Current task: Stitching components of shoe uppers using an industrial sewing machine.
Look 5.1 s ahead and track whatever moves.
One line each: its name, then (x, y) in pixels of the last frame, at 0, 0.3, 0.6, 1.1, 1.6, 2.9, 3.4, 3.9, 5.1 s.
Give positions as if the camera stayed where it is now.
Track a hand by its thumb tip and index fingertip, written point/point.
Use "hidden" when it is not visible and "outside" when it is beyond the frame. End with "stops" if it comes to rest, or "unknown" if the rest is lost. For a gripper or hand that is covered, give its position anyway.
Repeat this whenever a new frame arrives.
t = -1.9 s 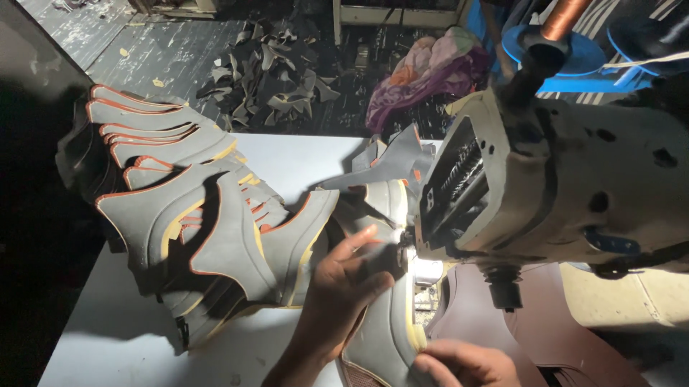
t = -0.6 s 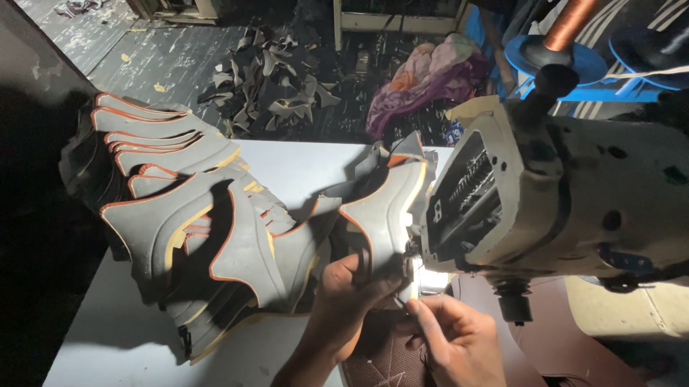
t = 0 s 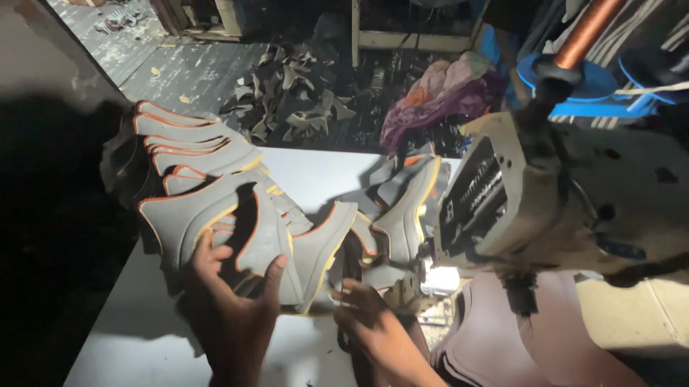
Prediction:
grey shoe panel with yellow trim: (269, 242) (262, 243) (231, 231) (362, 321) (368, 343) (411, 354) (411, 341) (407, 320) (404, 231)
grey shoe panel with yellow trim: (320, 247) (316, 253) (364, 276) hidden hidden hidden hidden hidden hidden
brown lining piece: hidden hidden hidden hidden (489, 335) (427, 343) hidden hidden hidden
left hand: (290, 256)/(234, 236) (253, 244)/(247, 223) (225, 243)/(223, 227) (338, 359)/(332, 315) (374, 361)/(353, 327) (404, 315)/(411, 305) (421, 296)/(414, 283) (413, 291)/(408, 253) (405, 288)/(397, 280)
right hand: (343, 317)/(343, 291) (317, 288)/(325, 287) (379, 314)/(370, 285) (381, 356)/(375, 339) (491, 359)/(507, 339) unknown

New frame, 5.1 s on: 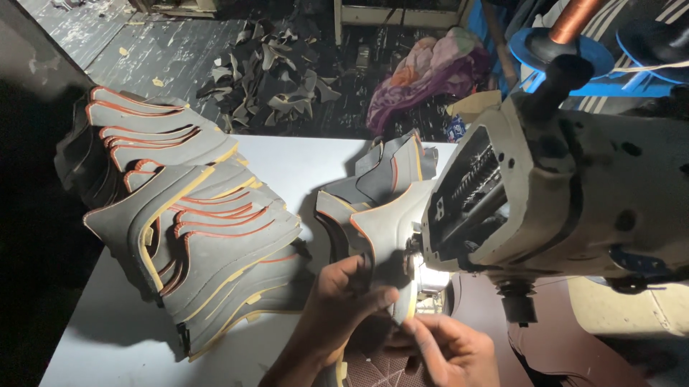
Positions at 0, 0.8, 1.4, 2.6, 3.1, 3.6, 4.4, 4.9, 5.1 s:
grey shoe panel with yellow trim: hidden (329, 335) (363, 341) (399, 361) (391, 354) (393, 326) (389, 252) (382, 217) (371, 208)
brown lining piece: (479, 306) (483, 337) (439, 355) hidden hidden hidden hidden hidden hidden
left hand: (392, 293)/(384, 284) (328, 368)/(306, 315) (351, 325)/(355, 320) (396, 334)/(388, 304) (399, 321)/(405, 297) (399, 289)/(391, 245) (387, 288)/(389, 270) (397, 289)/(392, 265) (395, 262)/(390, 247)
right hand: (412, 328)/(403, 321) (489, 367)/(515, 349) (456, 358)/(451, 337) unknown

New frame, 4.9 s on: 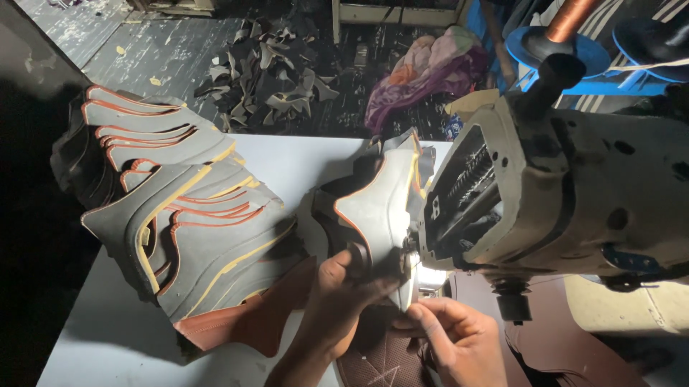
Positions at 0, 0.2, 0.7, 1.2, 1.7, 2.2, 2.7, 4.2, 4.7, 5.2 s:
grey shoe panel with yellow trim: (379, 213) (369, 203) (386, 205) stops
grey shoe panel with orange backing: (253, 317) (253, 317) (253, 317) (253, 317) (261, 310) (264, 312) (363, 322) (395, 336) (388, 339) (385, 319)
brown lining piece: hidden hidden (476, 329) (477, 321) (483, 335) (480, 331) (443, 346) hidden hidden hidden
left hand: (394, 282)/(389, 259) (392, 256)/(387, 241) (369, 278)/(365, 270) (383, 290)/(371, 255) (308, 353)/(275, 278) (286, 342)/(267, 317) (331, 337)/(334, 315) (383, 319)/(386, 301) (398, 303)/(396, 287) (385, 259)/(388, 238)
right hand: (417, 314)/(410, 307) (437, 313)/(426, 306) (492, 366)/(515, 343) (551, 335)/(570, 320) (496, 367)/(519, 349) (504, 367)/(526, 360) (479, 360)/(476, 343) (436, 379)/(426, 363) unknown

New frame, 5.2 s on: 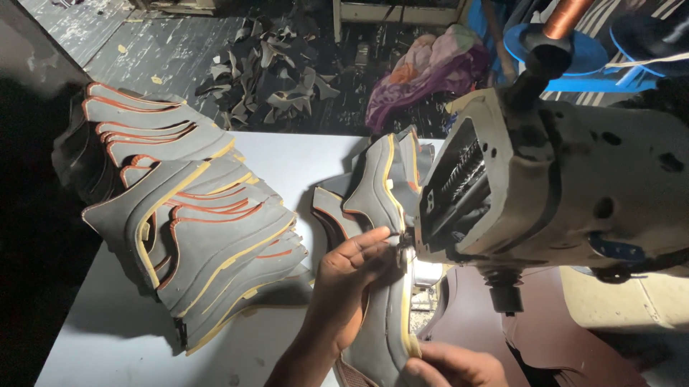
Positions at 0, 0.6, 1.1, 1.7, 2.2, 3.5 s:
grey shoe panel with orange backing: (385, 317) (388, 265) (383, 243) (384, 232) stops
grey shoe panel with yellow trim: (129, 213) (129, 213) (129, 213) (129, 213) (159, 196) (201, 190)
left hand: (385, 257)/(388, 236) (379, 288)/(381, 267) (387, 297)/(381, 286) (386, 242)/(391, 231) (153, 227)/(101, 211) (221, 249)/(149, 182)
right hand: (413, 363)/(411, 343) (421, 304)/(419, 299) (411, 329)/(406, 321) (418, 294)/(407, 297) (502, 328)/(504, 319) (501, 330)/(505, 329)

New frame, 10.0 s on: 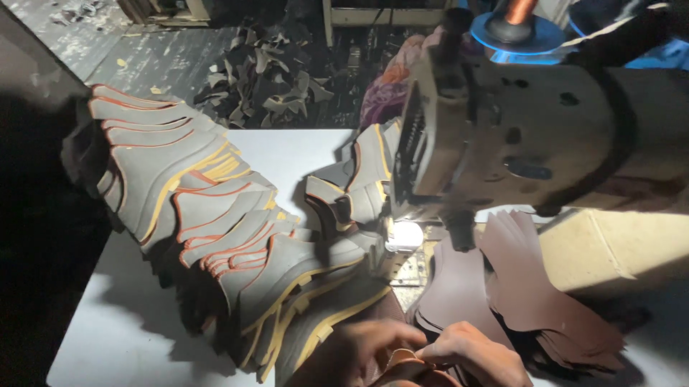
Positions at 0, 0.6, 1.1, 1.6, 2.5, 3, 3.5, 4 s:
grey shoe panel with yellow trim: (321, 310) (321, 310) (349, 314) (328, 279) (307, 280) (311, 287) (298, 268) (377, 284)
grey shoe panel with yellow trim: (285, 269) (290, 260) (295, 262) (282, 277) (334, 236) stops
left hand: (412, 384)/(419, 358) (292, 249)/(285, 235) (297, 266)/(284, 251) (288, 281)/(282, 275) (302, 274)/(292, 278) (306, 292)/(297, 300) (287, 316)/(299, 312) (369, 299)/(379, 289)
right hand: (438, 376)/(429, 358) (393, 355)/(385, 322) (352, 350)/(357, 340) (335, 376)/(340, 341) (469, 320)/(493, 306) (466, 317)/(492, 309) (491, 310)/(500, 305) (413, 321)/(403, 299)

